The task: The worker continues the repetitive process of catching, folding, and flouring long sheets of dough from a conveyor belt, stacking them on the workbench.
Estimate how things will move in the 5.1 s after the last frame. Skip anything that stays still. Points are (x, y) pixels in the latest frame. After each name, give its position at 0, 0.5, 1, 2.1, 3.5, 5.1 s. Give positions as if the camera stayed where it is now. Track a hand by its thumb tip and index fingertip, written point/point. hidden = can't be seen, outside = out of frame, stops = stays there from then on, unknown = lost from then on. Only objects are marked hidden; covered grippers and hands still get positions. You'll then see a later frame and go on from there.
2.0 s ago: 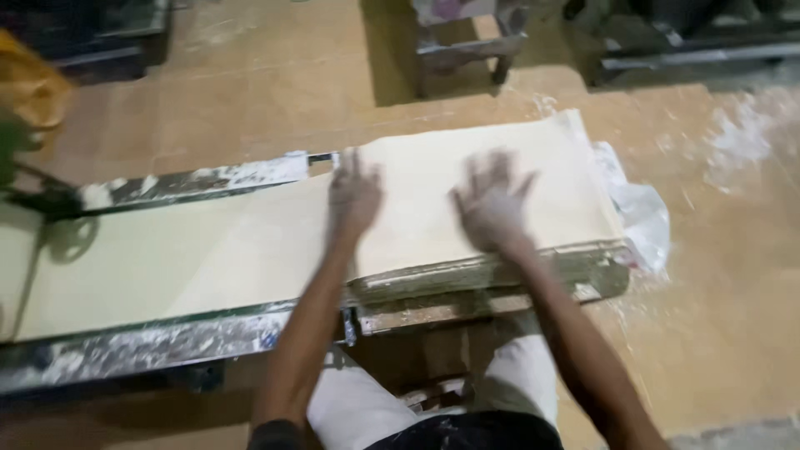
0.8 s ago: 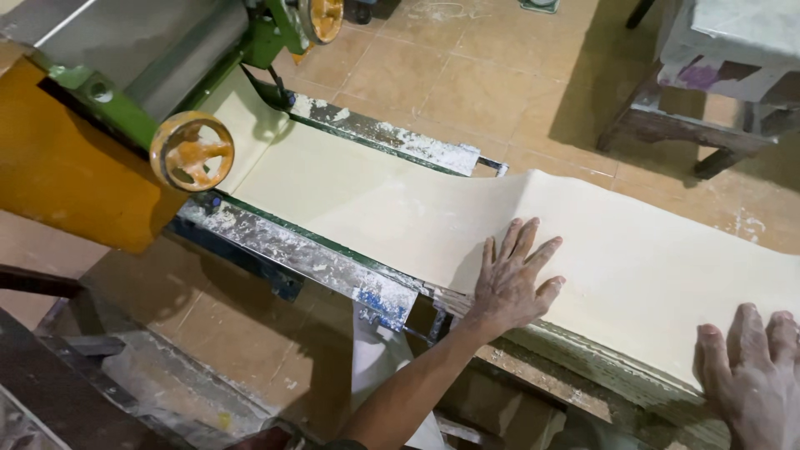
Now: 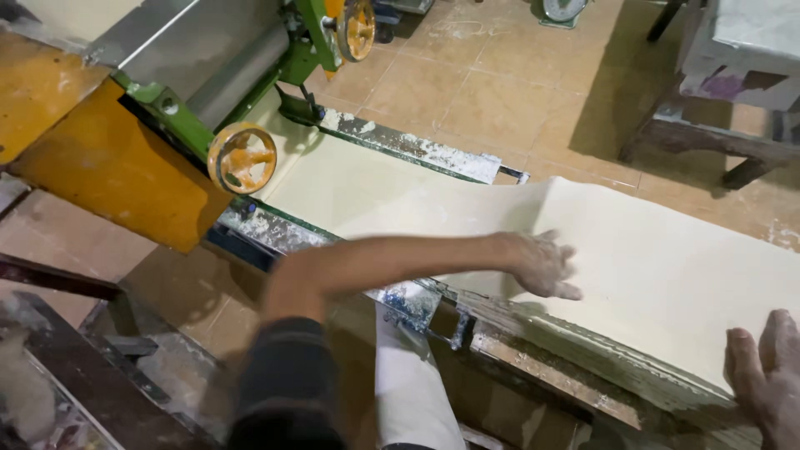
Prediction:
long pale dough sheet: (512, 225) (512, 225) (512, 225) (437, 221) (504, 235) (481, 232)
left hand: (584, 300)/(562, 281) (608, 307)/(612, 266) (503, 259)/(516, 242) (320, 201)/(318, 201) outside (590, 337)/(596, 301)
right hand: (743, 333)/(775, 329) (740, 336)/(797, 319) (585, 265)/(617, 236) (363, 146)/(369, 145) outside (653, 304)/(679, 310)

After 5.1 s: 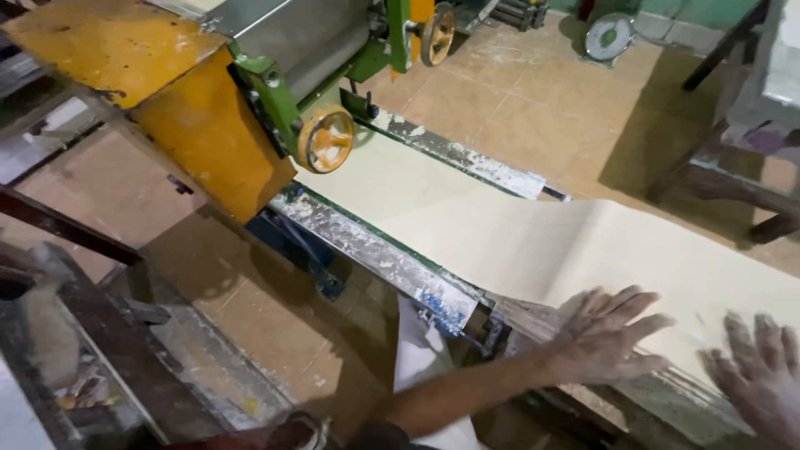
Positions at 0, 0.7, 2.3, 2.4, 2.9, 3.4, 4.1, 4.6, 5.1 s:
long pale dough sheet: (538, 250) (538, 250) (538, 250) (538, 250) (538, 250) (475, 214) (451, 177) (534, 212) (599, 241)
left hand: (650, 359)/(653, 324) (675, 292)/(658, 253) (654, 291)/(662, 269) (594, 258)/(600, 233) (397, 206)/(373, 191) (361, 206)/(337, 203) (474, 205)/(461, 205) outside outside
right hand: (699, 338)/(725, 346) (694, 332)/(719, 327) (692, 310)/(717, 281) (762, 301)/(799, 292) (421, 200)/(430, 175) (392, 150)/(400, 145) (505, 140)/(503, 133) (787, 266)/(780, 245) outside

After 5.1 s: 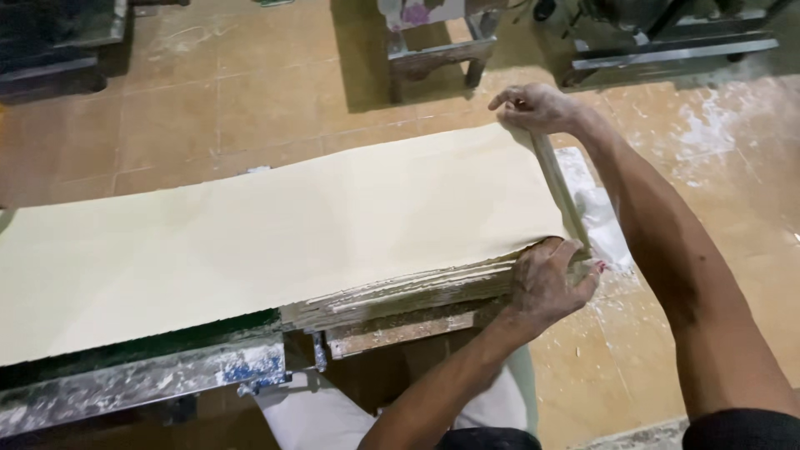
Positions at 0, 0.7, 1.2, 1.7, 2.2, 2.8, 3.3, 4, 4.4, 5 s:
long pale dough sheet: (294, 235) (289, 245) (289, 245) (289, 245) (289, 245) (289, 245) (289, 245) (289, 245) (289, 245) (239, 256)
left hand: (595, 273)/(581, 249) (589, 291)/(587, 267) (561, 314)/(552, 256) (446, 318)/(454, 302) (355, 313)/(353, 293) (322, 248)/(309, 230) (359, 207)/(347, 178) (368, 262)/(360, 226) (186, 308)/(159, 291) (83, 350)/(62, 366)
right hand: (502, 119)/(493, 108) (484, 159)/(490, 131) (595, 233)/(593, 212) (571, 220)/(578, 214) (452, 181)/(475, 159) (499, 184)/(530, 156) (412, 184)/(418, 166) (466, 189)/(475, 157) (184, 292)/(177, 260) (76, 261)/(80, 246)

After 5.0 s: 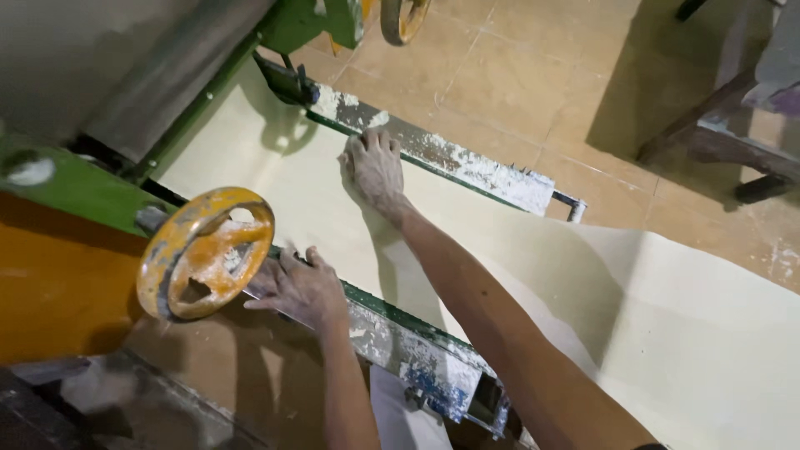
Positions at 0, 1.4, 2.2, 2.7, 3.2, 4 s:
long pale dough sheet: (488, 262) (479, 221) (503, 239) (505, 244) (470, 234) (470, 234)
left hand: (314, 251)/(291, 251) outside outside outside outside outside
right hand: (345, 161)/(354, 147) outside outside outside outside outside

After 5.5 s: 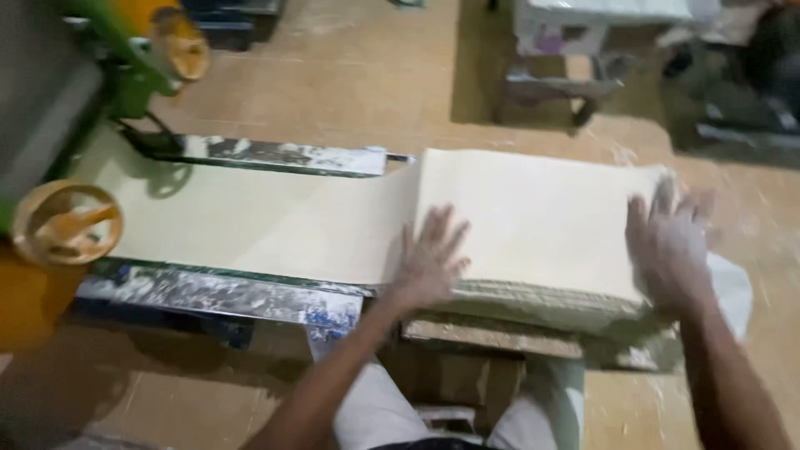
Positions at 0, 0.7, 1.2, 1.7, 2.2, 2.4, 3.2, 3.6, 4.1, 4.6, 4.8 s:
long pale dough sheet: (388, 225) (388, 225) (388, 225) (388, 225) (388, 225) (393, 235) (293, 207) (334, 216) (378, 217) (421, 218) (436, 219)

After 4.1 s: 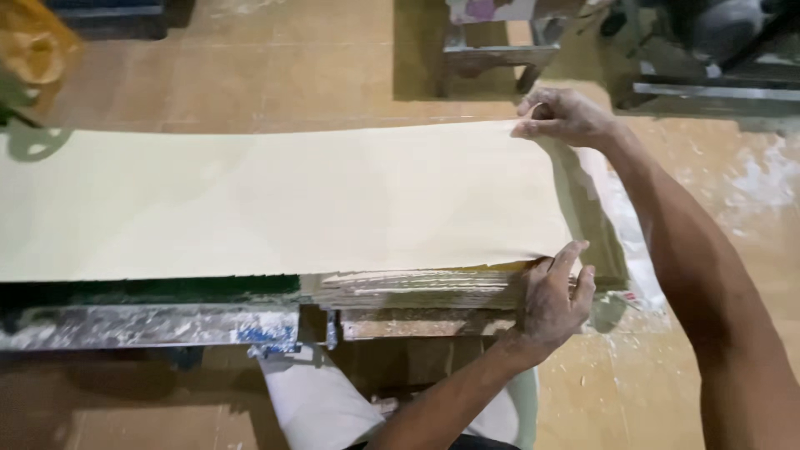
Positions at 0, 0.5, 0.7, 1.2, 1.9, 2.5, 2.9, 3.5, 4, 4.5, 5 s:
long pale dough sheet: (294, 202) (338, 199) (349, 199) (324, 219) stops
left hand: (592, 270)/(593, 244) (649, 313)/(630, 292) (662, 324)/(633, 305) (590, 293)/(581, 245) (487, 331)/(497, 319) (409, 210)/(392, 178) (398, 165)/(384, 142) (400, 200)/(394, 166) (392, 229)/(390, 191) (409, 231)/(411, 195) (386, 254)/(392, 220)
right hand: (519, 131)/(519, 117) (552, 122)/(559, 109) (567, 125)/(571, 116) (560, 174)/(571, 145) (609, 253)/(606, 245) (468, 195)/(478, 181) (540, 135)/(553, 138) (498, 172)/(521, 149) (570, 186)/(585, 175) (534, 197)/(541, 170) (560, 234)/(567, 205)

